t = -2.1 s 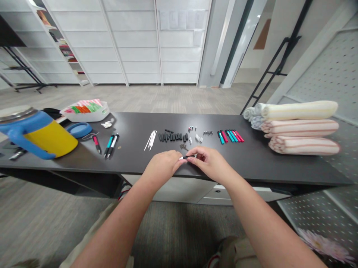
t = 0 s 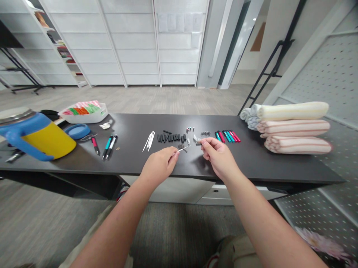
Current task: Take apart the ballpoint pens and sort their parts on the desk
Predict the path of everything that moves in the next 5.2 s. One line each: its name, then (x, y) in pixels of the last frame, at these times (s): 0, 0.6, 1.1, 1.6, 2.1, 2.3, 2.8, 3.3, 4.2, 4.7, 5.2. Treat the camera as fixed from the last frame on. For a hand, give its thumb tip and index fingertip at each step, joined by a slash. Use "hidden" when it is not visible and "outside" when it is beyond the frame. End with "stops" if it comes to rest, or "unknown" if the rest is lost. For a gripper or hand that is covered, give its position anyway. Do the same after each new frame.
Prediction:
white pen barrel with black grip: (176, 153) (147, 145) (145, 141) (164, 156) (166, 156) (166, 156) (165, 156) (166, 156) (163, 152) (155, 146) (137, 145)
thin white ink refill: (182, 149) (141, 130) (132, 133) (166, 150) (179, 148) (178, 148) (176, 148) (179, 148) (187, 139) (156, 134) (143, 139)
left hand: (177, 154)/(178, 157) (151, 136)/(152, 139) (149, 140)/(152, 143) (173, 154)/(177, 157) (174, 154)/(176, 158) (174, 154)/(175, 157) (174, 154)/(175, 157) (175, 154)/(175, 158) (173, 149)/(171, 153) (162, 141)/(164, 148) (145, 144)/(140, 148)
right hand: (202, 140)/(200, 143) (163, 156)/(161, 156) (158, 152)/(156, 149) (176, 149)/(176, 150) (192, 141)/(190, 148) (194, 148)/(197, 155) (191, 151)/(195, 153) (188, 152)/(188, 152) (198, 142)/(197, 144) (176, 158)/(176, 159) (176, 157)/(176, 160)

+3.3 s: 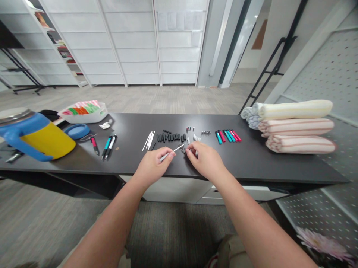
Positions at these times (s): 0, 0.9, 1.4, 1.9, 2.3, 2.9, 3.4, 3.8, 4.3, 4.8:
white pen barrel with black grip: (166, 156) (162, 152) (154, 146) (136, 145) (149, 147) (166, 151) stops
thin white ink refill: (178, 148) (185, 139) (154, 134) (141, 139) (141, 140) stops
left hand: (174, 154)/(174, 158) (172, 149)/(171, 153) (161, 140)/(163, 148) (144, 144)/(139, 148) (152, 144)/(153, 144) (172, 155)/(169, 150) (166, 145)/(164, 145) (166, 145)/(164, 146) (166, 145)/(164, 146) (168, 147)/(166, 148)
right hand: (188, 151)/(187, 152) (198, 142)/(197, 144) (175, 158)/(175, 159) (175, 157)/(175, 160) (176, 156)/(174, 156) (174, 157)/(175, 159) (173, 159)/(176, 160) (173, 158)/(175, 161) (190, 151)/(189, 149) (192, 148)/(192, 144)

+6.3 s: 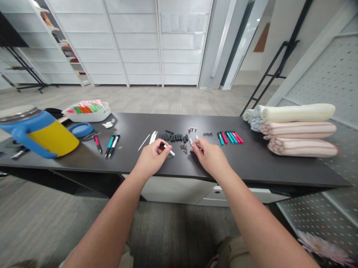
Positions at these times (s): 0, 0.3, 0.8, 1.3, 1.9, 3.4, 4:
white pen barrel with black grip: (169, 150) (169, 150) (169, 151) (169, 151) (170, 150) (219, 140) (214, 138)
left hand: (171, 147)/(169, 149) (171, 147)/(169, 149) (171, 148)/(169, 149) (171, 148)/(169, 150) (172, 148)/(170, 149) (176, 152)/(174, 155) (176, 153)/(174, 155)
right hand: (194, 147)/(193, 147) (197, 144)/(196, 144) (205, 146)/(207, 147) (205, 147)/(207, 149) (199, 147)/(198, 147) (223, 146)/(223, 144) (215, 146)/(214, 145)

